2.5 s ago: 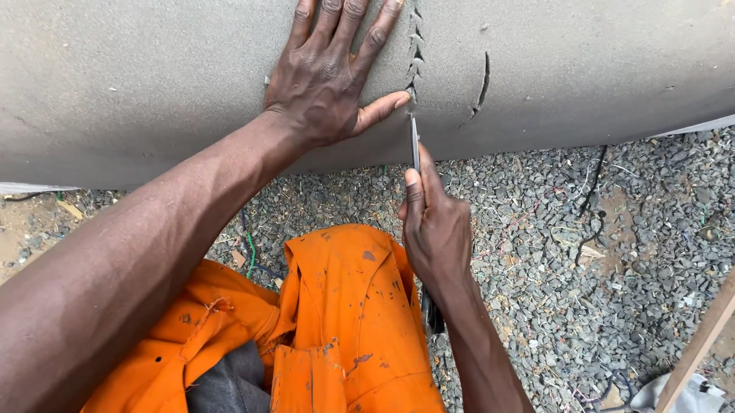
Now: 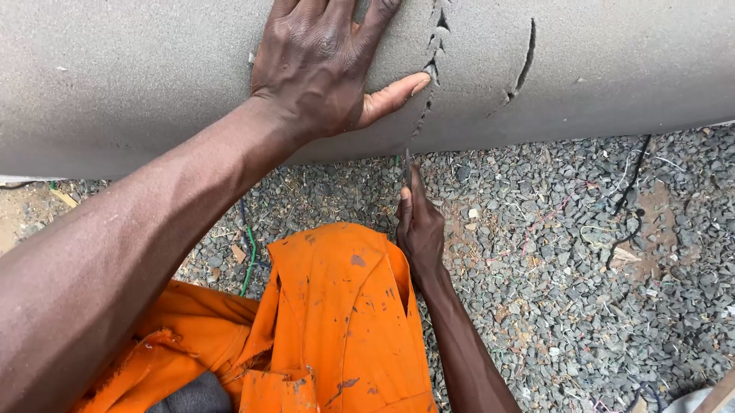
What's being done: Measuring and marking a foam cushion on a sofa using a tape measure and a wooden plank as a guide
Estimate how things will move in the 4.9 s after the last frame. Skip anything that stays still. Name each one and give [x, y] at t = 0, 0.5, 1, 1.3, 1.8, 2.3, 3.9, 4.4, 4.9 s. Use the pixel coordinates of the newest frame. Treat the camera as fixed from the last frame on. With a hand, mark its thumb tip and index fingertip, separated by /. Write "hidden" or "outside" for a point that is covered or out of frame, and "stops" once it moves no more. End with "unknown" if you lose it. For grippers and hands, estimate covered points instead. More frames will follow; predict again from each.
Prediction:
black-handled scissors: [409, 184] [412, 174] [410, 174] [400, 189] [405, 180] [416, 181] [430, 154] [484, 264] [540, 261]
right hand: [408, 194]/[416, 164] [410, 188]/[421, 160] [405, 191]/[414, 166] [402, 200]/[404, 182] [403, 180]/[410, 165] [412, 186]/[424, 164] [418, 178]/[430, 138] [482, 272]/[491, 251] unknown

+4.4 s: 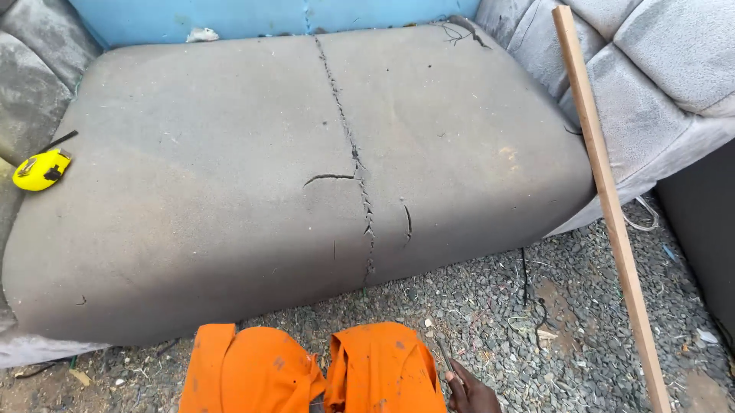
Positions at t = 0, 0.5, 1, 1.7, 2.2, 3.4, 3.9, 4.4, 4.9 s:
black-handled scissors: [450, 367] [476, 343] [511, 309] [508, 258] [494, 168] [508, 175] [523, 164] [576, 179] [587, 170]
yellow tape measure: [41, 171] [41, 171] [86, 164] [439, 240] [297, 177] [301, 167] stops
left hand: [394, 359]/[396, 351] [207, 203]/[207, 192] [104, 167]/[82, 163] [476, 233]/[460, 241] [309, 186]/[301, 181] [322, 169]/[310, 166] stops

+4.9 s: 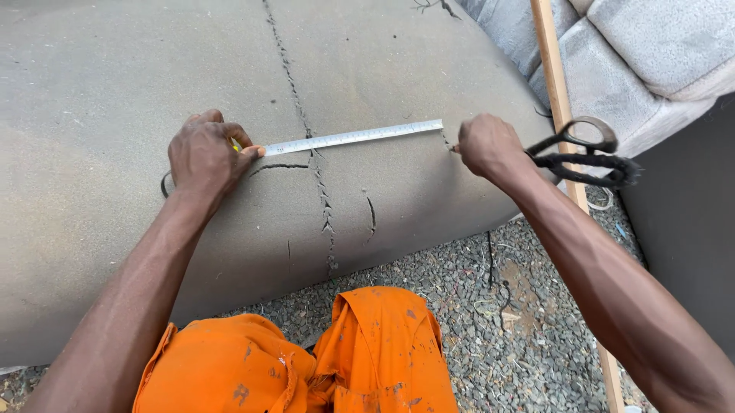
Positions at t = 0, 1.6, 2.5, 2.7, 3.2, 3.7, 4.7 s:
black-handled scissors: [554, 154] hidden [677, 266] [672, 279] [618, 321] [579, 227] outside
yellow tape measure: [237, 146] [408, 130] [388, 131] [411, 129] [425, 129] [420, 128] [436, 130]
long wooden plank: [578, 195] [578, 195] [702, 213] [694, 214] [605, 224] [574, 157] outside
left hand: [257, 149]/[249, 151] [396, 129]/[387, 125] [382, 128]/[373, 128] [387, 117]/[396, 126] [408, 116]/[407, 121] [417, 126]/[399, 121] [404, 110]/[421, 121]
right hand: [463, 151]/[466, 153] [536, 308]/[531, 337] [657, 246]/[671, 267] [651, 243]/[676, 263] [598, 274]/[606, 268] [566, 229]/[588, 227] [728, 248]/outside

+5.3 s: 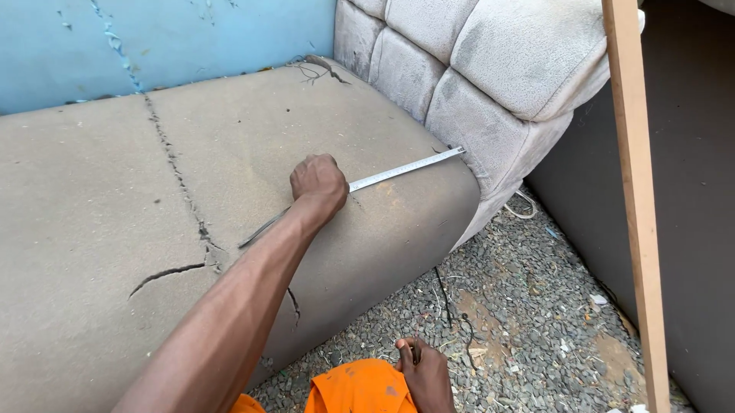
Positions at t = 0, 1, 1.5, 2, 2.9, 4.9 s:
black-handled scissors: [416, 358] [422, 238] [414, 225] [419, 196] [420, 213] hidden
yellow tape measure: [351, 187] [366, 203] [349, 201] [339, 193] [363, 200] [299, 199]
left hand: [319, 173]/[331, 180] [348, 199]/[347, 201] [345, 194]/[340, 200] [347, 184]/[337, 188] [349, 201]/[345, 194] [312, 197]/[303, 197]
right hand: [402, 343]/[398, 351] [391, 197]/[400, 212] [378, 183]/[388, 202] [393, 168]/[392, 182] [397, 172]/[397, 189] outside

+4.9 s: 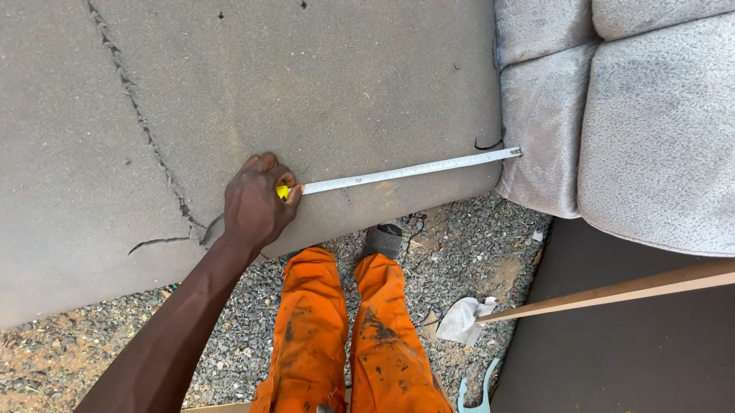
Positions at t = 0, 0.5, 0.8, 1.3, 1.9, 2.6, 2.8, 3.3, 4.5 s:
black-handled scissors: hidden [460, 223] [454, 210] [473, 205] [478, 206] [474, 211] [472, 211] [473, 213] [396, 303]
yellow tape measure: [284, 192] [287, 191] [290, 193] [135, 249] [151, 246] [143, 251] [142, 251] [144, 252] [149, 251]
left hand: [299, 189]/[288, 191] [302, 190]/[289, 192] [304, 194]/[291, 194] [153, 248]/[150, 244] [166, 244]/[158, 241] [168, 246]/[160, 240] [166, 246]/[160, 239] [168, 246]/[158, 241] [170, 246]/[164, 243]
right hand: [441, 411]/[412, 406] [493, 166]/[483, 169] [493, 153]/[488, 162] [498, 149]/[510, 164] [500, 146]/[510, 166] [497, 152]/[495, 166] [497, 151]/[493, 165] [495, 151]/[489, 165] [370, 221]/[370, 252]

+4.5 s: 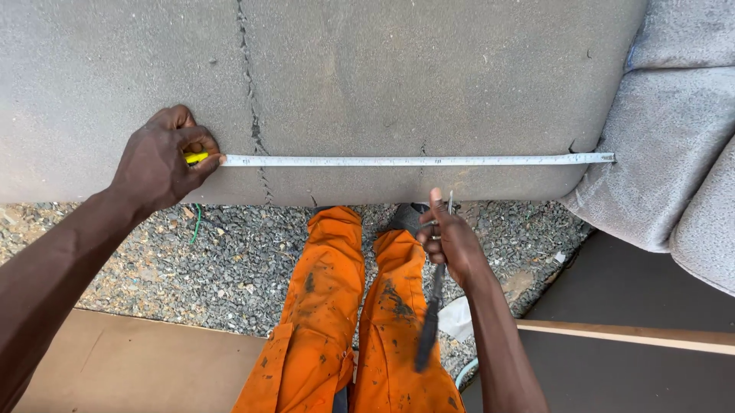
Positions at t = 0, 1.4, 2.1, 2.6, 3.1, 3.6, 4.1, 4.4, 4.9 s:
black-handled scissors: [438, 281] [446, 269] [486, 218] [395, 239] [340, 229] [418, 245] [427, 223] [431, 224] [435, 224]
right hand: [434, 191]/[421, 223] [438, 175]/[425, 199] [521, 151]/[518, 172] [416, 185]/[412, 188] [332, 162]/[326, 172] [429, 185]/[428, 191] [430, 167]/[432, 167] stops

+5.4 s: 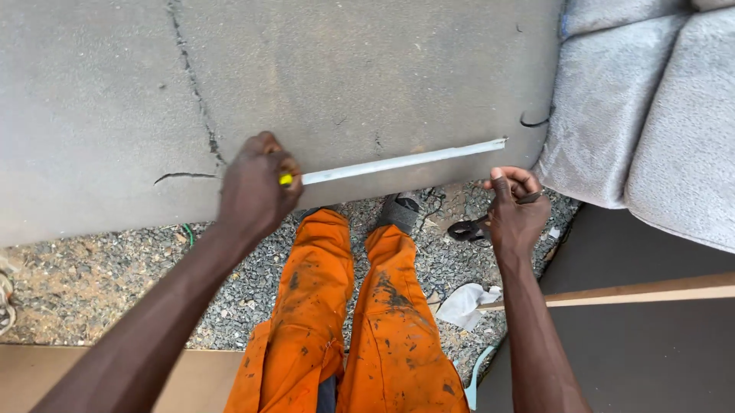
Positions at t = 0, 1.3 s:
black-handled scissors: [485, 224] [472, 315]
yellow tape measure: [287, 179] [361, 153]
left hand: [297, 182]/[293, 181] [363, 154]/[362, 160]
right hand: [496, 170]/[498, 169] [451, 244]/[442, 265]

